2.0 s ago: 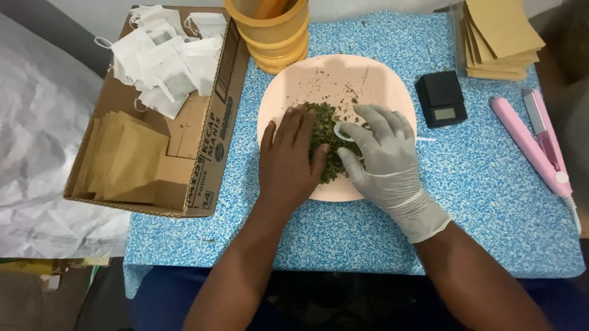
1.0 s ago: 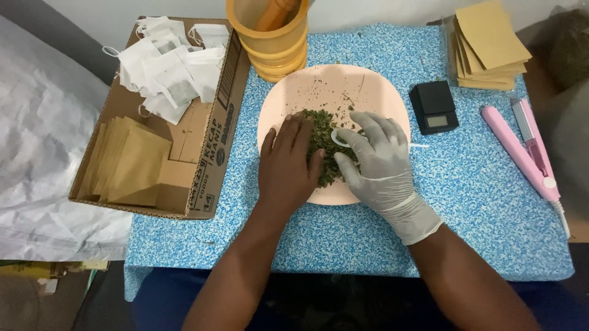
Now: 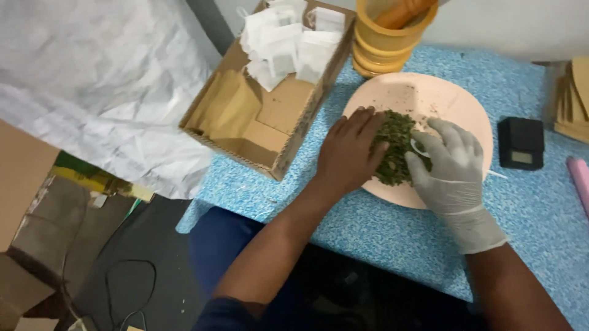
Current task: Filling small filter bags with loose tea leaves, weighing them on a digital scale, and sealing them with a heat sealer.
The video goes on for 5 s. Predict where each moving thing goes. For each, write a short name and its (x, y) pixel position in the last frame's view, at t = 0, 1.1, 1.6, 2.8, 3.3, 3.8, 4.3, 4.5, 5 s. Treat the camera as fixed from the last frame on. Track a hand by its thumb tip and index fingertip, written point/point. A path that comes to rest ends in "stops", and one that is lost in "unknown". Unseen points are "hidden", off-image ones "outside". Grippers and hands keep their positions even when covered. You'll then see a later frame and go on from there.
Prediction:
white filled tea bag: (281, 52) (281, 52) (288, 46) (376, 53) (384, 100) (380, 105) (358, 101) (366, 109) (383, 123)
black digital scale: (521, 143) (521, 143) (521, 143) (522, 147) (537, 166) (550, 190) (563, 183) stops
pink plate of tea leaves: (416, 140) (416, 140) (416, 140) (416, 140) (416, 140) (416, 140) (402, 141) (397, 140) (404, 146)
left hand: (385, 142)/(384, 114) (274, 26)/(278, 11) (263, 34)/(276, 32) (365, 43)/(363, 35) (372, 92)/(369, 87) (369, 91)/(368, 87) (347, 93)/(344, 88) (358, 101)/(357, 95) (380, 109)/(377, 106)
right hand: (411, 153)/(417, 135) (365, 105)/(365, 91) (375, 103)/(375, 90) (501, 124)/(502, 113) (512, 154)/(508, 142) (515, 152)/(507, 141) (469, 126)/(465, 106) (473, 135)/(468, 112) (483, 139)/(480, 118)

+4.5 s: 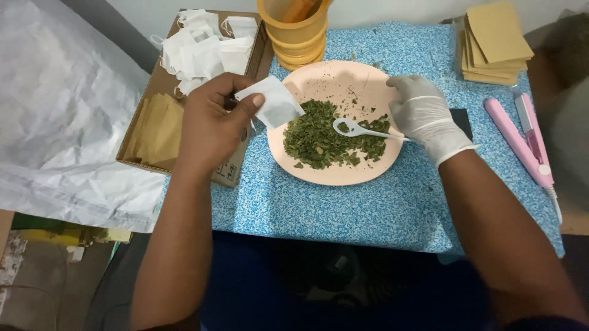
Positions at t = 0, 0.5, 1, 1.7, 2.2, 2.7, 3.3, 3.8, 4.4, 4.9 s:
white filled tea bag: (272, 101) (294, 110) (307, 111) (362, 102) (365, 106) (372, 121) (386, 118) (388, 121) (401, 125) (388, 118)
black digital scale: (457, 123) (457, 123) (457, 123) (451, 128) (446, 127) (460, 116) stops
white plastic spoon: (364, 131) (364, 131) (362, 141) (376, 145) stops
left hand: (259, 95)/(258, 90) (281, 98)/(281, 96) (294, 102)/(291, 97) (351, 94)/(352, 90) (357, 95)/(358, 92) (367, 107)/(365, 103) (381, 130)/(377, 105) (385, 127)/(379, 109) (391, 130)/(389, 114) (378, 126)/(375, 110)
right hand: (398, 101)/(390, 81) (398, 103)/(393, 85) (386, 183)/(381, 171) (427, 150)/(459, 106) (428, 149)/(452, 108) (418, 135)/(439, 105) (392, 125)/(411, 88) (401, 131)/(415, 98) (412, 129)/(426, 96) (487, 153)/(478, 133)

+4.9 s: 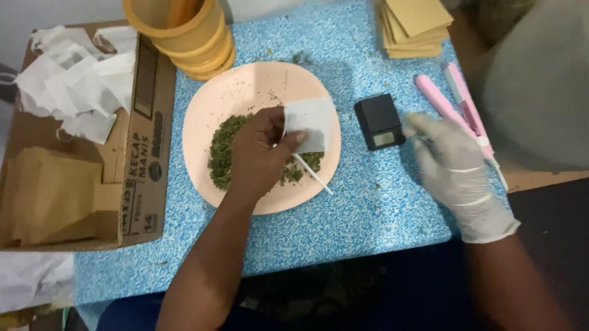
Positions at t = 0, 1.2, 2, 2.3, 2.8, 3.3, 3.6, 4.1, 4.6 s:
white filled tea bag: (308, 124) (340, 136) (338, 137) (390, 97) (385, 98) stops
left hand: (300, 135)/(294, 116) (323, 142)/(314, 121) (333, 154)/(319, 114) (289, 120)/(280, 93) (285, 117)/(273, 89) (268, 113)/(253, 87) stops
right hand: (420, 139)/(407, 119) (355, 149)/(361, 110) (352, 151)/(359, 111) (401, 112)/(415, 75) (400, 103)/(414, 71) (438, 98)/(440, 78) (440, 105)/(447, 81) stops

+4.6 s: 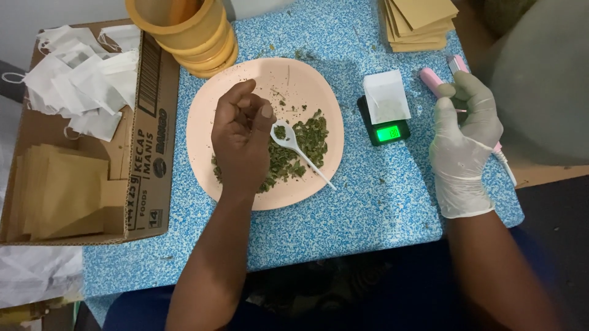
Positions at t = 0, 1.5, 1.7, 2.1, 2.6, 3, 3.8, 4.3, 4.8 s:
white filled tea bag: (387, 97) (387, 97) (387, 97) (384, 98) (383, 98) (315, 114) (268, 116) (265, 113) (247, 110)
brown kraft paper pouch: (425, 8) (425, 8) (425, 8) (425, 8) (425, 8) (425, 8) outside outside outside
left hand: (266, 111)/(252, 84) (266, 110)/(253, 85) (265, 110)/(251, 85) (264, 109)/(251, 83) (264, 108)/(253, 84) (295, 126)/(282, 85) (265, 111)/(266, 107) (263, 108)/(260, 113) (244, 104)/(243, 87)
right hand: (448, 99)/(456, 77) (423, 85)/(417, 69) (406, 72)/(396, 50) (395, 75)/(378, 60) (391, 73)/(373, 55) (331, 89)/(308, 66) (434, 34)/(417, 19) (436, 12)/(431, 8) outside

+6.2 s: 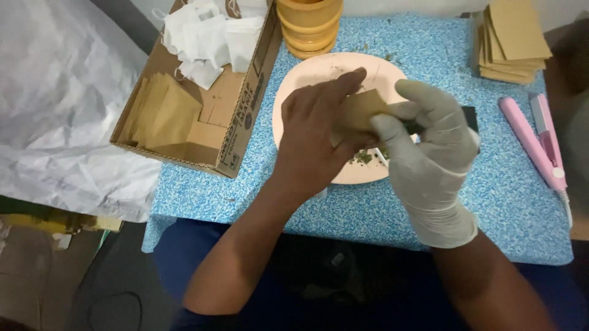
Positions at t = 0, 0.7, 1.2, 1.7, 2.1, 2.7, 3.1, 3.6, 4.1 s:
white filled tea bag: (318, 192) (323, 195) (326, 196) (326, 197) (322, 194) (327, 197) (328, 195) (330, 198) hidden
brown kraft paper pouch: (360, 114) (365, 128) (370, 120) (382, 125) (380, 130) (383, 142) (383, 160) (373, 161) (355, 170)
left hand: (378, 138)/(359, 77) (365, 160)/(359, 80) (360, 157)/(357, 67) (385, 174)/(372, 71) (376, 155)/(386, 76) (367, 175)/(406, 86) (350, 178)/(413, 130) (347, 184)/(405, 134) (355, 199)/(390, 139)
right hand: (381, 117)/(406, 87) (368, 123)/(385, 114) (383, 126)/(392, 109) (388, 131)/(413, 97) (384, 131)/(397, 117) (419, 169)/(401, 129) (395, 157)/(405, 153) (381, 171)/(390, 173) (355, 190)/(363, 168)

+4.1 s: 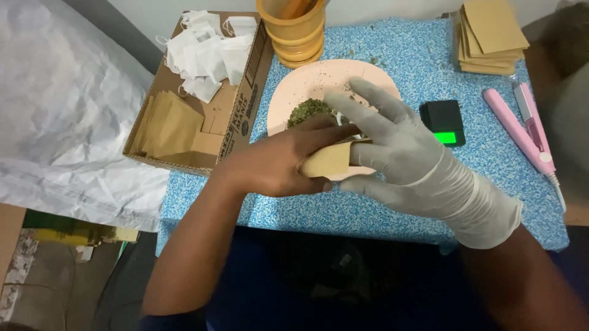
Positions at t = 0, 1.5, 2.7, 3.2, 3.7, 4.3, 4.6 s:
white filled tea bag: hidden (299, 180) (329, 155) (355, 145) (348, 143) (347, 141) (347, 138)
brown kraft paper pouch: (329, 161) (277, 168) (282, 168) (313, 155) stops
left hand: (335, 189)/(363, 133) (282, 197)/(292, 136) (292, 188)/(286, 139) (317, 174)/(303, 125) stops
right hand: (335, 180)/(340, 160) (352, 124)/(339, 105) (331, 147)/(327, 140) (366, 119)/(363, 111) (357, 117)/(353, 110) (356, 114)/(352, 106) (358, 111)/(354, 103)

